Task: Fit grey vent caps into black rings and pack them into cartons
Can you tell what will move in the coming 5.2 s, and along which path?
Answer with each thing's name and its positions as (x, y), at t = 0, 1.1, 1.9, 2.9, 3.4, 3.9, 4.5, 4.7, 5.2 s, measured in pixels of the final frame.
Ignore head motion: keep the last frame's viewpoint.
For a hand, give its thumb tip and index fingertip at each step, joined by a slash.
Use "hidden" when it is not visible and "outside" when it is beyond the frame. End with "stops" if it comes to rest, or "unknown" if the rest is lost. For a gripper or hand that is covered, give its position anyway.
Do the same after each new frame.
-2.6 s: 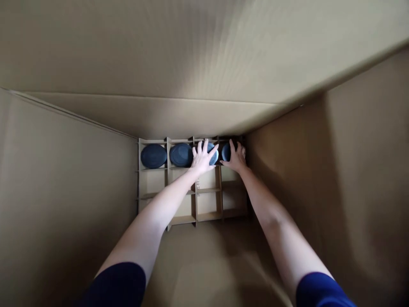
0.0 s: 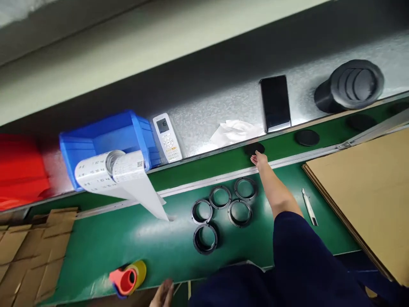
grey vent cap: (254, 150) outside (184, 288) (187, 255) (188, 245) (185, 247) hidden hidden hidden
grey vent cap: hidden hidden (300, 142) (300, 142) (300, 142) (266, 147) (173, 303) outside outside
black plastic ring: (205, 238) (205, 238) (205, 238) (195, 242) (191, 244) (189, 245) hidden hidden hidden
right hand: (255, 151)/(253, 153) outside/(171, 299) outside/(181, 284) (192, 261)/(189, 239) unknown

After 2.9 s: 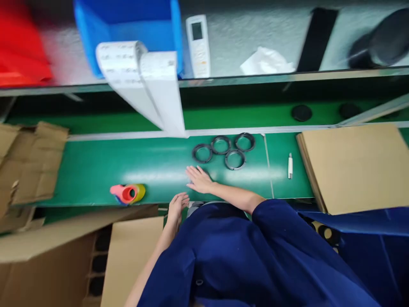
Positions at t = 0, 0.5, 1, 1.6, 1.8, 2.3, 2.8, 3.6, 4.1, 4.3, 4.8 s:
grey vent cap: (185, 180) (185, 176) (185, 173) hidden hidden hidden (182, 177) (182, 177) (189, 181) (134, 236) outside
grey vent cap: (301, 113) (301, 113) (273, 109) (185, 186) (188, 196) (192, 198) (193, 189) (199, 166) (201, 157) (182, 181) (99, 276)
black plastic ring: (192, 174) (187, 175) (187, 172) hidden hidden hidden (183, 180) (183, 180) (191, 182) (137, 235) (96, 306)
black plastic ring: (203, 153) (203, 153) (203, 153) (203, 153) (203, 153) (203, 153) (203, 153) (201, 152) (203, 158) (183, 184) (100, 276)
left hand: (186, 195)/(187, 194) (188, 187)/(190, 179) (186, 176)/(179, 174) (157, 185)/(181, 173) (159, 192)/(187, 180) (162, 190)/(195, 182) (177, 182)/(197, 180) (183, 197)/(179, 194) (199, 190)/(187, 171) (154, 233)/(123, 229) (110, 299)/(89, 300)

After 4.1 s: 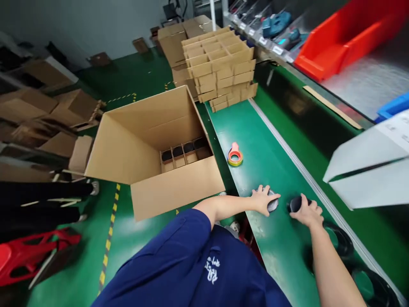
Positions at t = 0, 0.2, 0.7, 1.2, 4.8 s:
grey vent cap: (272, 203) (222, 177) (162, 161) (168, 166) hidden
grey vent cap: (297, 205) (271, 198) (175, 155) (178, 164) hidden
black plastic ring: (272, 206) (223, 180) (162, 162) (168, 167) hidden
black plastic ring: (295, 206) (268, 199) (177, 157) (180, 166) hidden
left hand: (267, 218)/(279, 197) (226, 192)/(225, 168) (165, 167)/(164, 155) (174, 172)/(173, 163) (342, 238)/(325, 222)
right hand: (291, 213)/(303, 197) (265, 204)/(274, 184) (181, 164)/(177, 150) (180, 173)/(177, 162) outside

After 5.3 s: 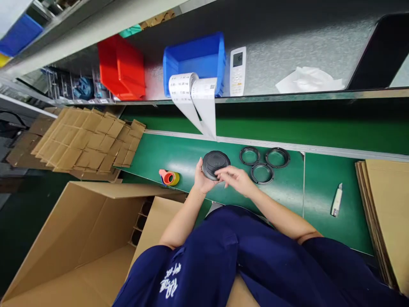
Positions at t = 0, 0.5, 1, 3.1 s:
grey vent cap: (215, 165) (211, 183) (220, 187) (225, 191)
black plastic ring: (261, 173) (261, 173) (261, 173) (228, 193)
left hand: (201, 159)/(218, 158) (197, 174)/(217, 174) (205, 175)/(227, 178) (226, 207)/(218, 183)
right hand: (219, 176)/(213, 174) (222, 175)/(213, 175) (243, 175)/(225, 177) (226, 191)/(234, 184)

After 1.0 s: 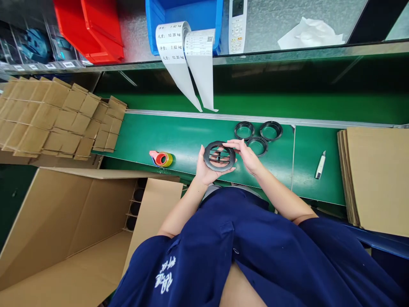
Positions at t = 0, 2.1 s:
grey vent cap: (219, 156) (221, 165)
black plastic ring: (257, 147) (224, 167)
left hand: (203, 146)/(225, 148) (224, 178)/(214, 159)
right hand: (242, 140)/(223, 146) (223, 164)/(229, 158)

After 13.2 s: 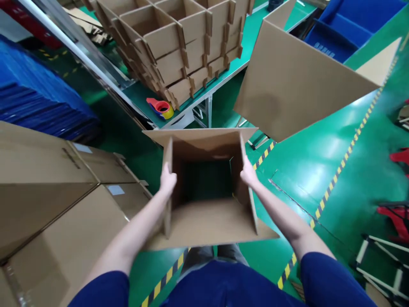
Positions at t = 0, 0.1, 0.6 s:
empty cardboard carton: (208, 188) (203, 194) (201, 194)
left hand: (173, 173)/(166, 163) (190, 172)/(179, 166) (161, 231)/(163, 216)

